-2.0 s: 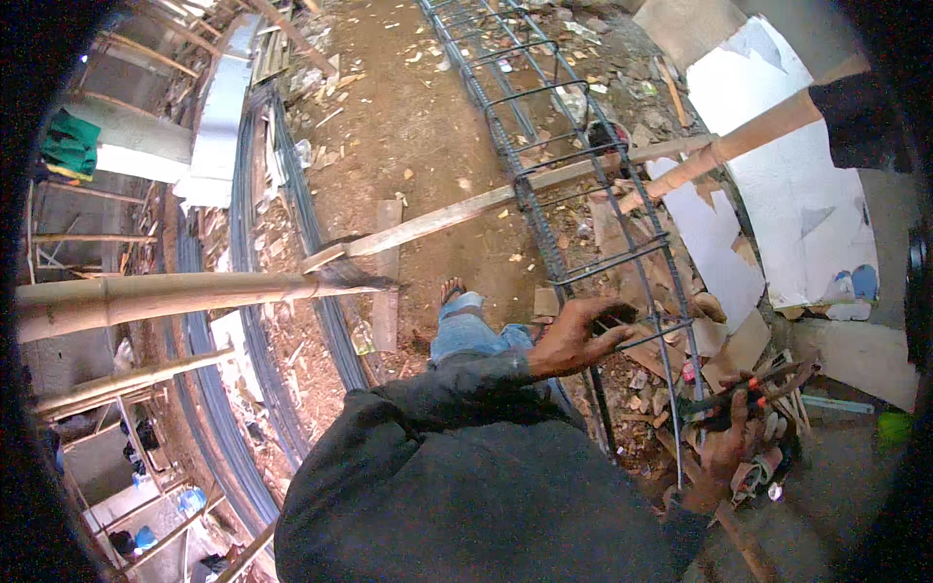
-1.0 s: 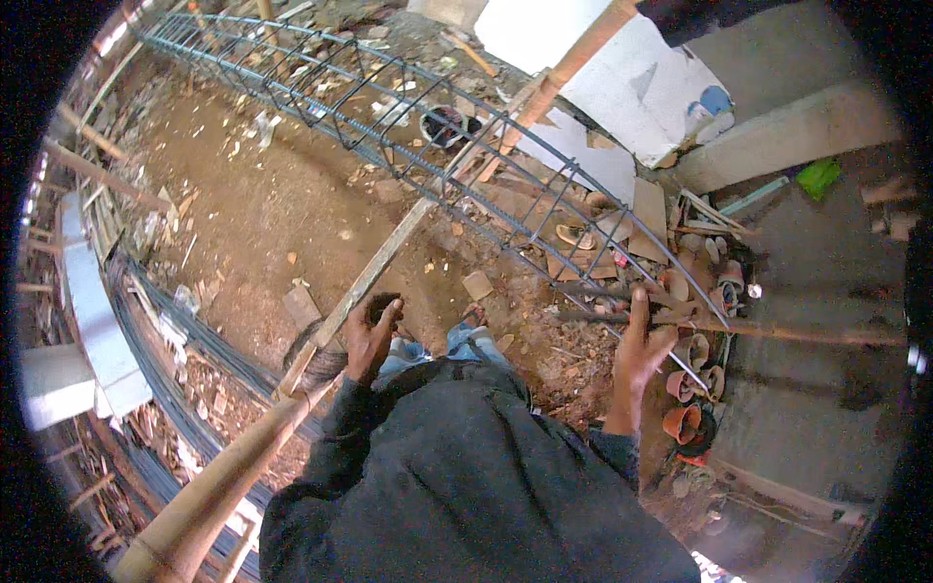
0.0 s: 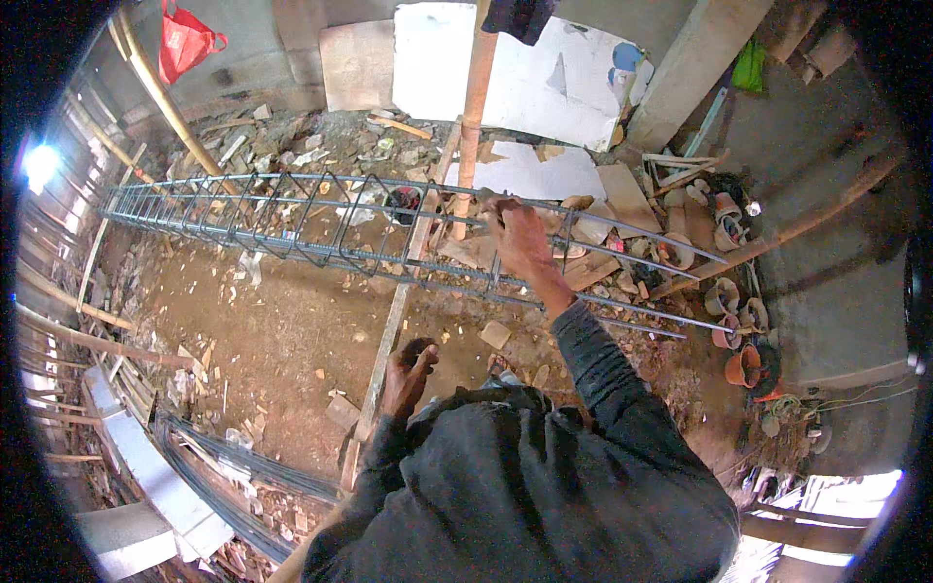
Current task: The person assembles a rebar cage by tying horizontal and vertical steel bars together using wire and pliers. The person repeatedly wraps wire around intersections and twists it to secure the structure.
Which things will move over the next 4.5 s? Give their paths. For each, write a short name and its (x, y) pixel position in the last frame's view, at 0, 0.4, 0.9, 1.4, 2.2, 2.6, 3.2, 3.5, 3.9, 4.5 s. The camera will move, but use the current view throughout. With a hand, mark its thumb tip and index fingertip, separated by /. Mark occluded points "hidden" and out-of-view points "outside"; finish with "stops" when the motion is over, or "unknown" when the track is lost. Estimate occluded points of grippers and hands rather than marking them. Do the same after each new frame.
metal tying pliers: (503, 208) (518, 208) (518, 224) (571, 266) (421, 367) (373, 431) hidden hidden hidden hidden
short wooden measuring stick: hidden hidden hidden hidden hidden hidden hidden (525, 313) (530, 287) (528, 256)
left hand: (431, 348)/(432, 344) (418, 348)/(420, 346) (433, 347)/(434, 345) (410, 403)/(409, 398) (373, 457)/(352, 454) (363, 458)/(344, 448) (373, 419)/(357, 406) (541, 336)/(558, 312) (537, 304)/(554, 281) (530, 278)/(520, 249)
right hand: (498, 211)/(505, 209) (510, 218)/(518, 216) (503, 225)/(517, 224) (565, 244)/(568, 254) (416, 376)/(411, 364) (370, 436)/(370, 429) (385, 442)/(382, 435) (468, 402)/(468, 391) (508, 387)/(513, 382) (499, 325)/(511, 298)

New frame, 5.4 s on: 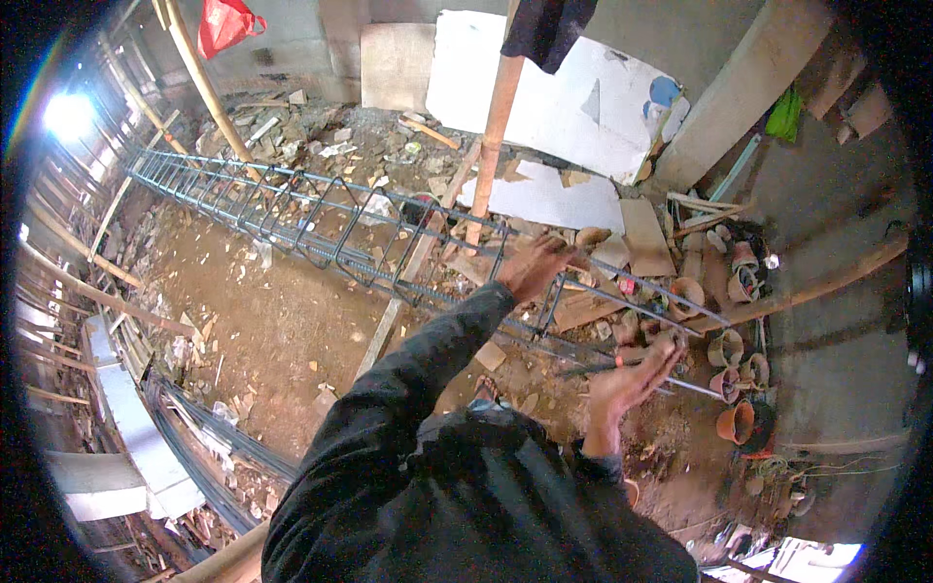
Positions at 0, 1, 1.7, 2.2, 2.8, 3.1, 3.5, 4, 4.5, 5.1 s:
metal tying pliers: (612, 361) (606, 382) (579, 385) (565, 373) (396, 371) (361, 406) (335, 420) (344, 419) (351, 427) (351, 427)
short wooden measuring stick: (548, 245) (541, 272) (506, 320) (493, 326) (387, 455) (391, 487) (385, 507) (379, 528) (374, 547) (387, 476)
left hand: (555, 264)/(570, 249) (540, 286)/(557, 272) (518, 337)/(525, 324) (510, 341)/(517, 320) (394, 460)/(389, 456) (400, 492)/(390, 486) (448, 543)/(440, 545) (441, 560)/(439, 562) (383, 552)/(377, 546) (395, 481)/(390, 475)
right hand: (628, 343)/(675, 339) (633, 355)/(627, 351) (602, 344)/(605, 340) (590, 334)/(593, 331) (396, 370)/(388, 354) (359, 400)/(354, 392) (321, 413)/(324, 408) (335, 429)/(335, 402) (418, 460)/(424, 446) (452, 389)/(458, 378)

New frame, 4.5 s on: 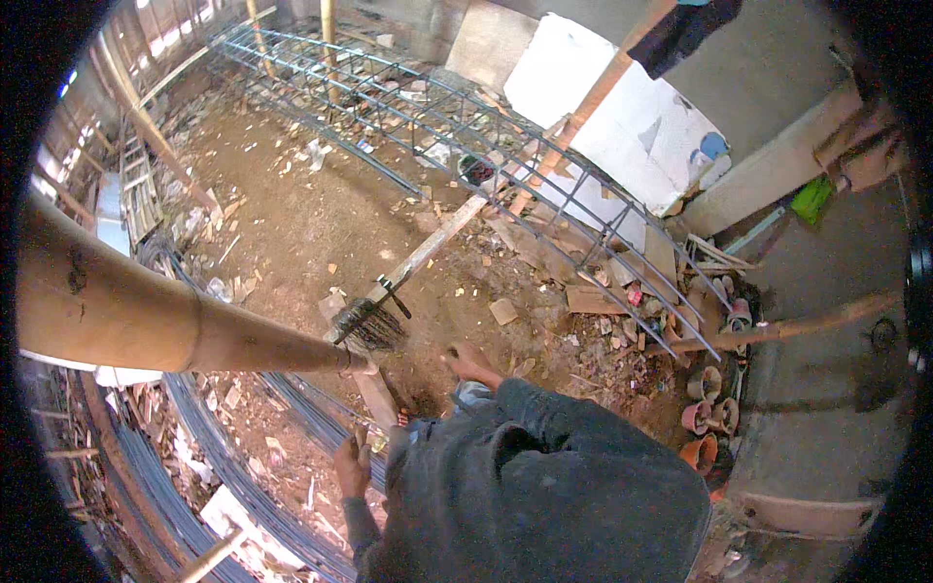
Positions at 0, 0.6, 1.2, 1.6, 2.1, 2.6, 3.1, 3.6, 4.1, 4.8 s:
short wooden measuring stick: (360, 440) (417, 349) (465, 186) (482, 187) (487, 189) (482, 188) (484, 163) (462, 157) (470, 160) (485, 181)
left hand: (369, 447)/(363, 441) (424, 355)/(420, 350) (481, 184)/(475, 182) (494, 193)/(492, 187) (500, 196)/(499, 189) (498, 197)/(492, 186) (506, 178)/(506, 161) (468, 159)/(457, 160) (497, 172)/(496, 135) (496, 195)/(505, 181)
right hand: (438, 356)/(445, 347) (514, 274)/(518, 271) (533, 177)/(534, 180) (504, 165)/(518, 169) (535, 170)/(551, 170) (573, 205)/(585, 206) (571, 193)/(579, 193) (517, 170)/(518, 186) stops

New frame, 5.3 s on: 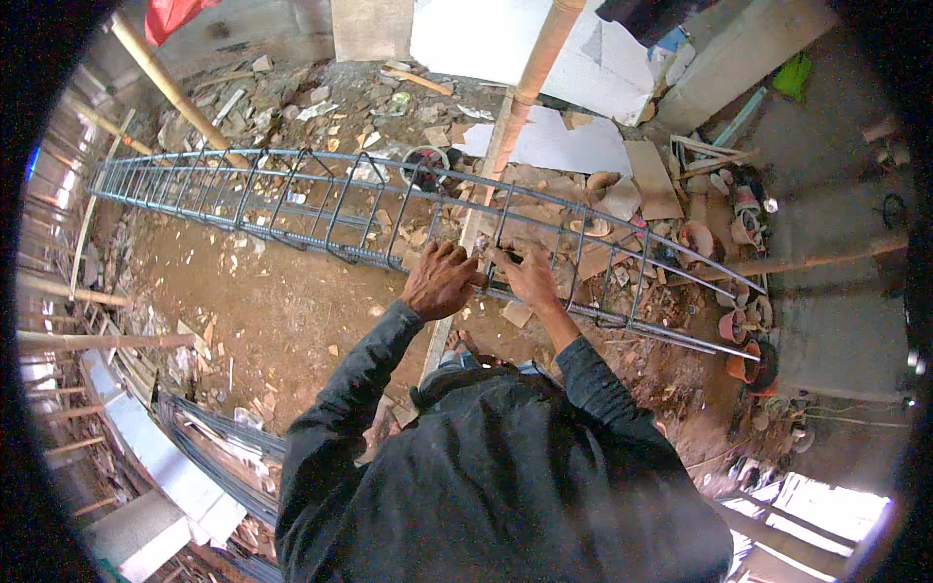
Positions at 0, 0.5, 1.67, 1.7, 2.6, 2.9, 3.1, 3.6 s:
short wooden measuring stick: (446, 270) (435, 264) hidden hidden (468, 272) (517, 297) stops
left hand: (470, 288)/(470, 271) (477, 280)/(480, 259) (472, 295)/(481, 268) (472, 295)/(480, 268) (491, 285)/(498, 257) (539, 312)/(547, 289) (540, 312)/(547, 292) (551, 314)/(549, 285)
right hand: (489, 252)/(502, 248) (428, 231)/(426, 213) (413, 249)/(411, 243) (413, 248)/(411, 243) (592, 273)/(596, 263) (568, 280)/(577, 272) (564, 277)/(573, 274) (565, 279)/(581, 271)

